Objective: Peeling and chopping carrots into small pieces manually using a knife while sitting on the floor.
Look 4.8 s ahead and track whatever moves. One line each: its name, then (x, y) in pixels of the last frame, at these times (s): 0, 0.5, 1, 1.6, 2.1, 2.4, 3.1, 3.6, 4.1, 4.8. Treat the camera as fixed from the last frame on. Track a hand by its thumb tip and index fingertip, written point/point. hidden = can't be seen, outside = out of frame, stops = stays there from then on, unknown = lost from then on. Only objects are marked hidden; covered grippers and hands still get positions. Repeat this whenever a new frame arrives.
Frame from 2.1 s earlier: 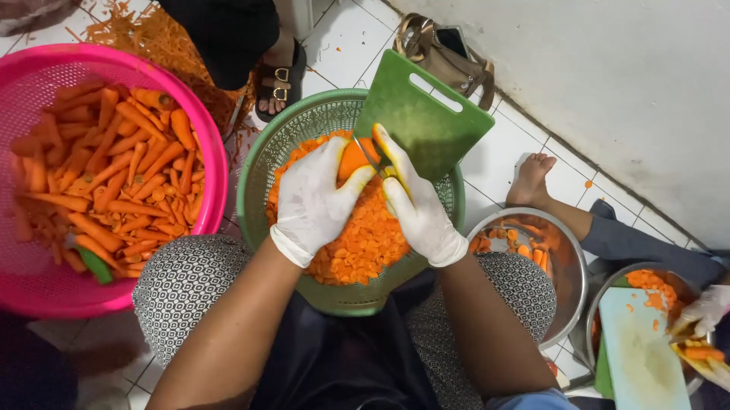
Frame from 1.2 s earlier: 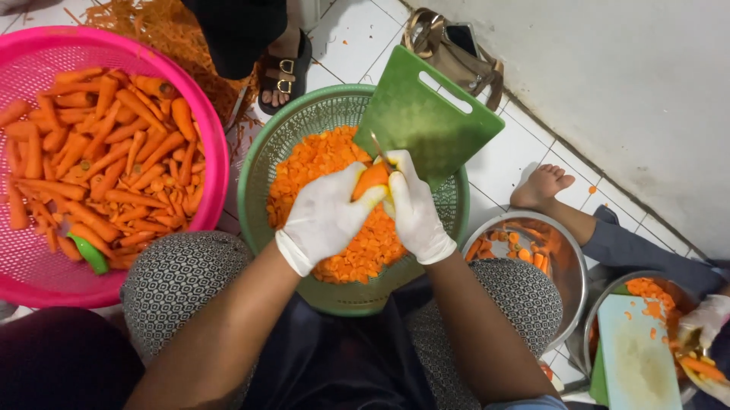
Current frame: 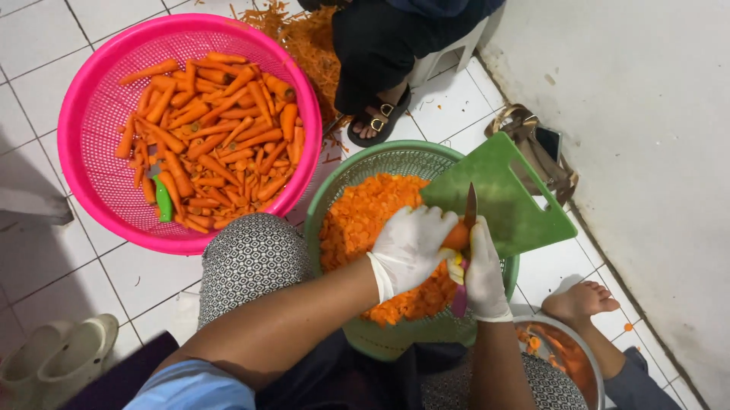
paring knife with pink handle: (469, 233) (446, 239) (432, 242) (282, 161) (513, 247) (483, 251) (442, 238) (443, 244) (440, 244) (436, 240)
thick carrot piece: (456, 236) hidden hidden hidden (458, 224) (447, 217) (427, 226) (428, 231) (428, 237) (424, 244)
left hand: (451, 259)/(444, 231) (440, 282)/(426, 267) (425, 295)/(438, 278) (436, 281)/(435, 260) (464, 239)/(453, 219) (462, 232)/(448, 208) (439, 238)/(424, 224) (434, 245)/(422, 229) (435, 252)/(422, 237) (433, 258)/(422, 239)
right hand: (477, 234)/(456, 218) (458, 241)/(454, 238) (442, 238)/(444, 242) (291, 172)/(281, 147) (529, 233)/(496, 221) (498, 235)/(476, 212) (447, 252)/(451, 211) (446, 257)/(446, 212) (445, 257)/(442, 222) (447, 253)/(438, 234)

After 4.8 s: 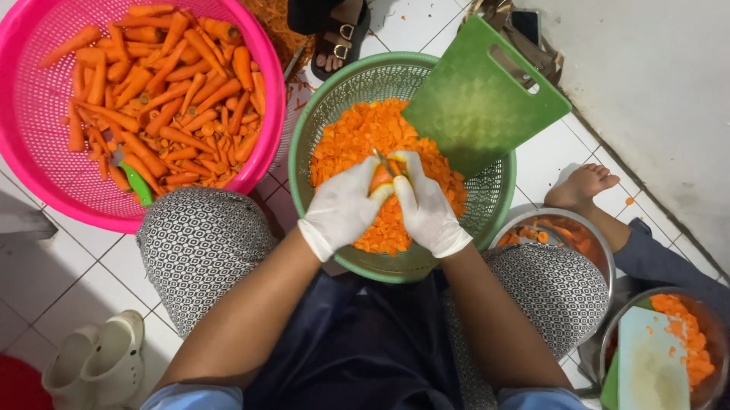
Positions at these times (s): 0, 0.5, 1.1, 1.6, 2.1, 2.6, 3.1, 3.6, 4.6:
paring knife with pink handle: (389, 169) (415, 170) (381, 175) (379, 164) (374, 167) (387, 151) (366, 169) (387, 141) (372, 159)
thick carrot piece: (381, 177) (391, 176) (373, 161) (374, 169) (375, 162) (374, 160) (365, 150) (376, 162) (363, 160)
left hand: (391, 189)/(380, 172) (405, 196)/(390, 164) (376, 176)/(365, 163) (370, 171)/(366, 167) (369, 172)/(363, 168) (372, 167)/(365, 167) (358, 157)/(355, 153) (380, 167)/(374, 168) (376, 165)/(372, 173)
right hand: (403, 181)/(391, 161) (421, 166)/(407, 147) (389, 189)/(386, 144) (389, 173)/(383, 151) (381, 178)/(379, 150) (398, 163)/(388, 145) (378, 182)/(376, 140) (398, 157)/(390, 136) (383, 169)/(373, 144)

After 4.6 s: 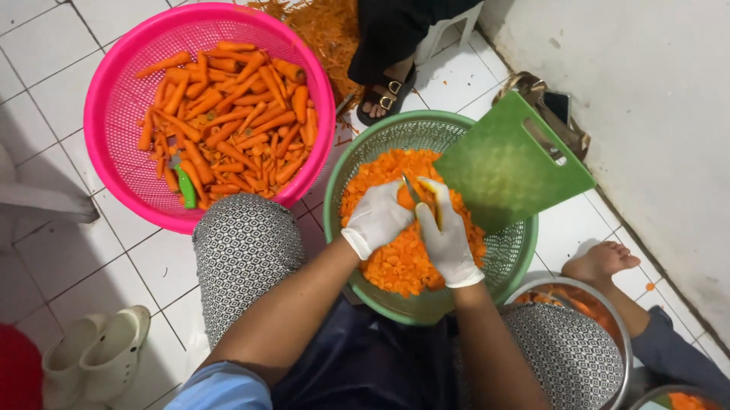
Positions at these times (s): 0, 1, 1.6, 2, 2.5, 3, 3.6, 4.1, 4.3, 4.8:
paring knife with pink handle: (415, 197) (422, 194) (414, 200) (428, 188) (410, 211) (432, 179) (408, 204) (403, 204) (403, 207) (428, 184)
thick carrot piece: (407, 197) (401, 185) (405, 196) (419, 217) (404, 194) (419, 209) (407, 193) (406, 193) (405, 194) (421, 215)
left hand: (419, 203)/(412, 209) (424, 202)/(404, 174) (418, 202)/(409, 204) (427, 230)/(424, 224) (405, 201)/(402, 200) (422, 207)/(412, 209) (405, 199)/(398, 201) (399, 201)/(395, 197) (399, 198)/(393, 195) (416, 214)/(409, 211)
right hand: (424, 207)/(418, 184) (432, 209)/(423, 188) (422, 213)/(419, 183) (432, 204)/(428, 193) (415, 226)/(420, 186) (434, 192)/(432, 184) (410, 217)/(417, 189) (411, 222)/(419, 185) (409, 223)/(418, 184) (426, 199)/(429, 189)

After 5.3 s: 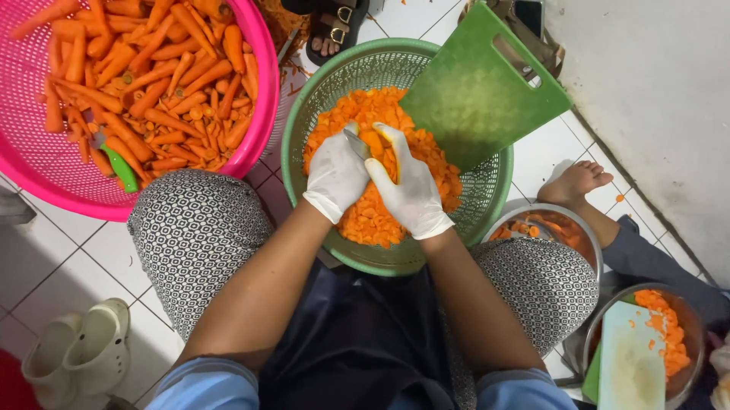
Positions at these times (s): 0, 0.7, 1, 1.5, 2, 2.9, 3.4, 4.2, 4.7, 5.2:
paring knife with pink handle: (363, 150) (366, 152) (372, 141) (387, 146) (373, 155) (414, 131) (371, 152) (393, 128) (369, 150) (376, 152)
thick carrot piece: (370, 142) (366, 139) (372, 159) (371, 147) (369, 162) (374, 153) (369, 143) (388, 166) (372, 145) (375, 147)
left hand: (364, 153)/(362, 147) (370, 150)/(365, 153) (387, 164)/(382, 170) (387, 171)/(382, 161) (382, 182)/(381, 181) (382, 169)/(371, 145) (375, 157)/(368, 139) (382, 169)/(376, 166) (365, 154)/(357, 147) (371, 153)/(364, 147)
right hand: (372, 166)/(376, 128) (378, 163)/(376, 122) (379, 155)/(380, 147) (401, 162)/(398, 127) (381, 171)/(379, 140) (422, 143)/(420, 141) (376, 172)/(378, 131) (397, 141)/(390, 129) (377, 165)/(374, 131) (388, 165)/(382, 131)

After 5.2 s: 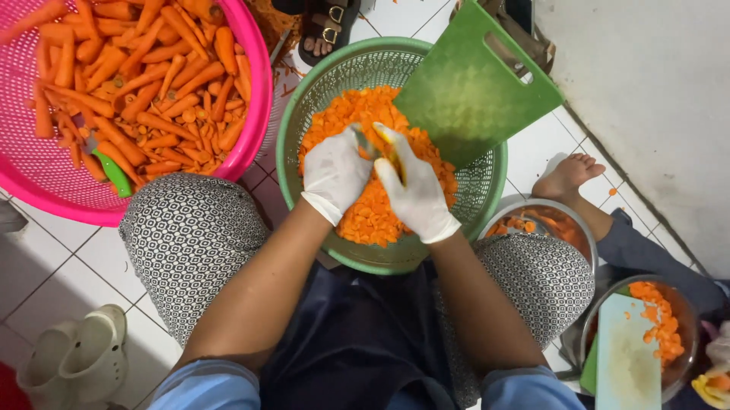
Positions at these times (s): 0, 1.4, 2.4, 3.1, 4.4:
paring knife with pink handle: (371, 149) (370, 136) (375, 135) (380, 141) (388, 135)
thick carrot piece: (370, 143) (369, 154) (370, 148) (372, 167) (375, 147)
left hand: (365, 150)/(359, 144) (370, 160)/(370, 154) (379, 148)/(375, 160) (363, 158)/(345, 139) (377, 158)/(363, 142)
right hand: (383, 162)/(377, 128) (378, 151)/(374, 130) (386, 145)/(377, 134) (383, 149)/(378, 146) (402, 142)/(398, 128)

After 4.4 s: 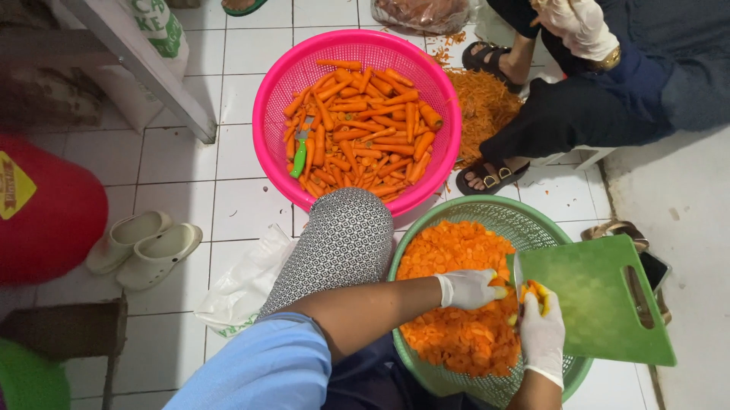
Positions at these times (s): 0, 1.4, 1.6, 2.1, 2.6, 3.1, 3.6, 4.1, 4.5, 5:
paring knife with pink handle: (519, 285) (526, 302) (531, 294) (522, 291) (530, 296) (541, 325) (550, 288) (541, 290) stops
thick carrot piece: (502, 286) (497, 281) (497, 286) (505, 284) (514, 285) (518, 283) (528, 275) (536, 277) (532, 292) (531, 278)
left hand: (503, 294)/(490, 275) (487, 271)/(478, 285) (492, 274)/(483, 284) (501, 270)/(491, 285) (511, 280)/(505, 286) (521, 289)/(511, 266) (534, 290)/(529, 266) (537, 288)/(532, 276) (538, 309)/(537, 285) (536, 291)/(530, 275)
right hand: (529, 297)/(529, 286) (533, 302)/(533, 286) (534, 298)/(529, 289) (498, 290)/(509, 277) (514, 289)/(523, 288) (565, 303)/(550, 284) (544, 303)/(562, 273) (541, 302)/(563, 270) (548, 302)/(551, 288) (541, 308)/(558, 274)

